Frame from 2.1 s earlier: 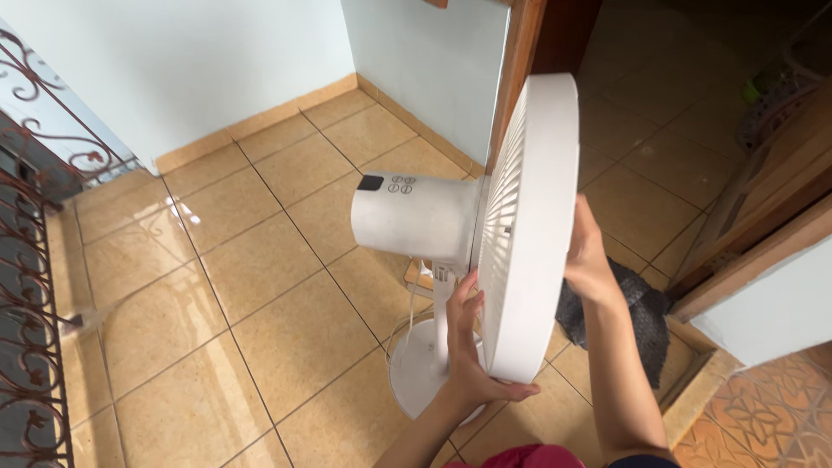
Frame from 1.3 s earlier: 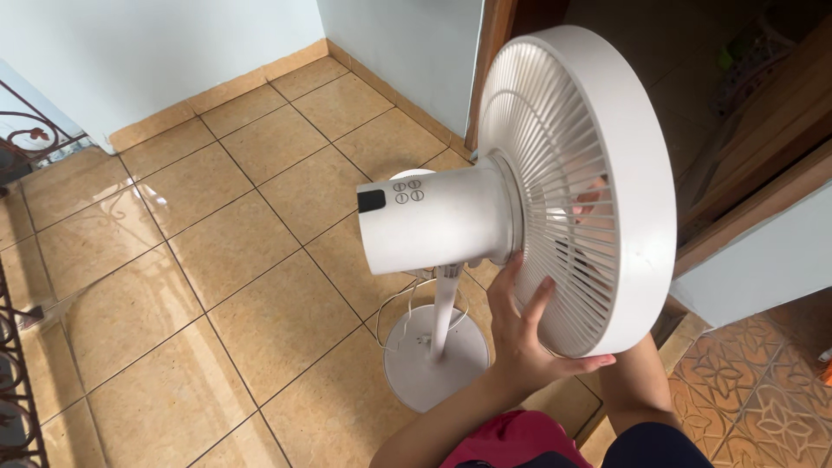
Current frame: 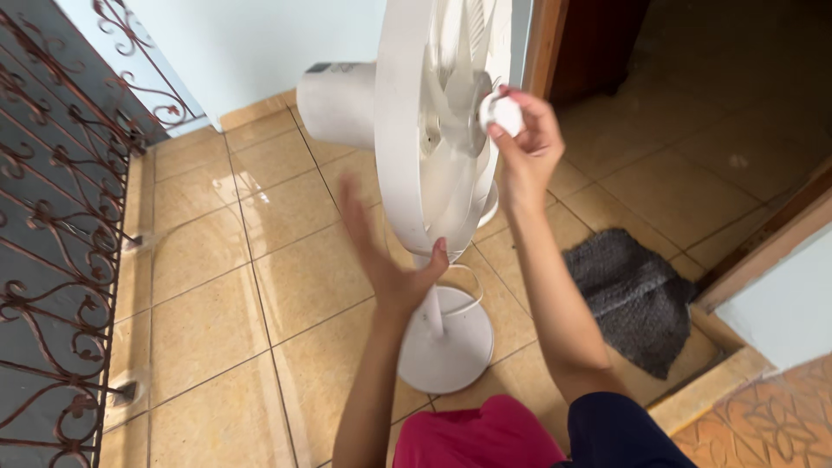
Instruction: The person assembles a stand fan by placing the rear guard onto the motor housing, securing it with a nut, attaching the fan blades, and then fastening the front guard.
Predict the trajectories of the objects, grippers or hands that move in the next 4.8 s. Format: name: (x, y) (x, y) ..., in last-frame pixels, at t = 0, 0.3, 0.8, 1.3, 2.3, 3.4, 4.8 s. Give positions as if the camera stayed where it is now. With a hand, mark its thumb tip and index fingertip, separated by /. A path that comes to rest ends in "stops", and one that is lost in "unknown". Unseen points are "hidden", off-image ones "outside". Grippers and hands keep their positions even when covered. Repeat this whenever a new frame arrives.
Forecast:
white stand fan: (410, 143) (397, 133) (402, 122) (404, 128) (399, 123) stops
white blade cap nut: (502, 114) (484, 115) (485, 114) (485, 107) (482, 109) (482, 113) (472, 108)
left hand: (445, 249)/(395, 197) (516, 211)/(508, 191) (472, 167)/(464, 145) (457, 177)/(461, 146) (456, 179)/(459, 145) (460, 177)/(461, 149) (469, 185)/(460, 145)
right hand: (488, 125)/(511, 97) (482, 126)/(494, 101) (480, 131)/(492, 101) (478, 118)/(488, 92) (479, 127)/(482, 95) (492, 118)/(487, 103) (475, 126)/(472, 102)

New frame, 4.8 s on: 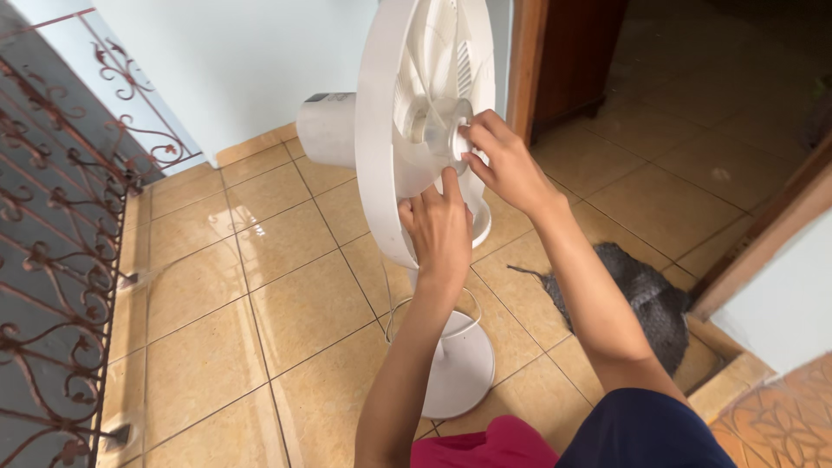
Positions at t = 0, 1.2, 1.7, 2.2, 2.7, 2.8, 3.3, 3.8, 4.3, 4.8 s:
white stand fan: (397, 153) (374, 162) stops
white blade cap nut: (460, 142) hidden hidden hidden (489, 126) (489, 126) (489, 126) hidden hidden hidden
round white front fan guard: hidden (455, 214) (465, 220) (528, 220) (612, 199) (619, 187) (688, 195) (627, 177) (538, 44) (465, 36)
left hand: (461, 211)/(451, 175) (487, 263)/(476, 247) (476, 260)/(474, 252) (516, 249)/(512, 248) (530, 225)/(535, 219) (534, 223)/(538, 216) (610, 247)/(560, 206) (542, 300)/(521, 286) (494, 115)/(372, 21) (490, 129)/(370, 134)
right hand: (464, 157)/(460, 136) (508, 272)/(508, 256) (484, 273)/(497, 251) (549, 250)/(559, 246) (669, 227)/(667, 229) (687, 212)/(671, 208) (816, 163)/(802, 158) (740, 182)/(681, 177) (627, 13)/(606, 41) (521, 26)/(514, 27)

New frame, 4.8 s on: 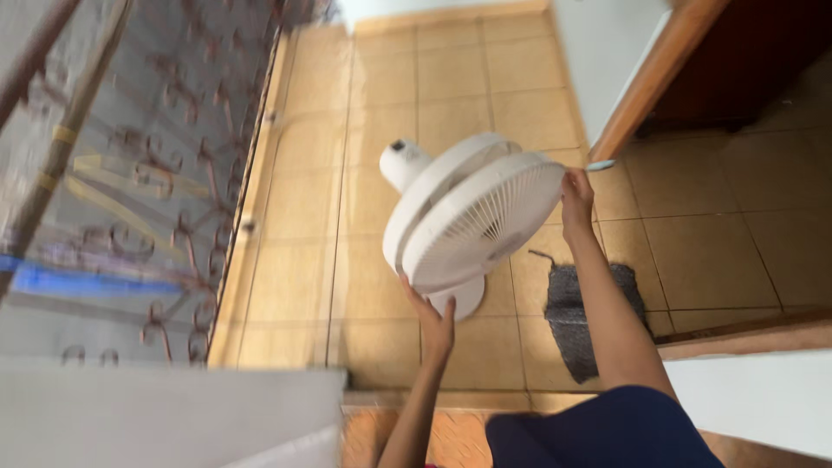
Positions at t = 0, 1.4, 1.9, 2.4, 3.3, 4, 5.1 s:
white stand fan: (429, 195) (425, 200) (426, 199) (429, 202) (431, 196) (430, 205) (423, 217)
round white front fan guard: (484, 224) (463, 217) (463, 218) (465, 220) (466, 213) (469, 218) (464, 228)
left hand: (452, 299)/(404, 277) (441, 279)/(394, 279) (419, 273)/(390, 270) (423, 284)/(389, 281) (423, 253)/(387, 256) (416, 271)/(388, 260) (393, 286)/(384, 274)
right hand: (561, 182)/(559, 178) (514, 164)/(515, 151) (518, 164)/(516, 153) (517, 161)/(516, 143) (517, 161)/(514, 150) (519, 166)/(516, 153) (515, 181)/(502, 183)

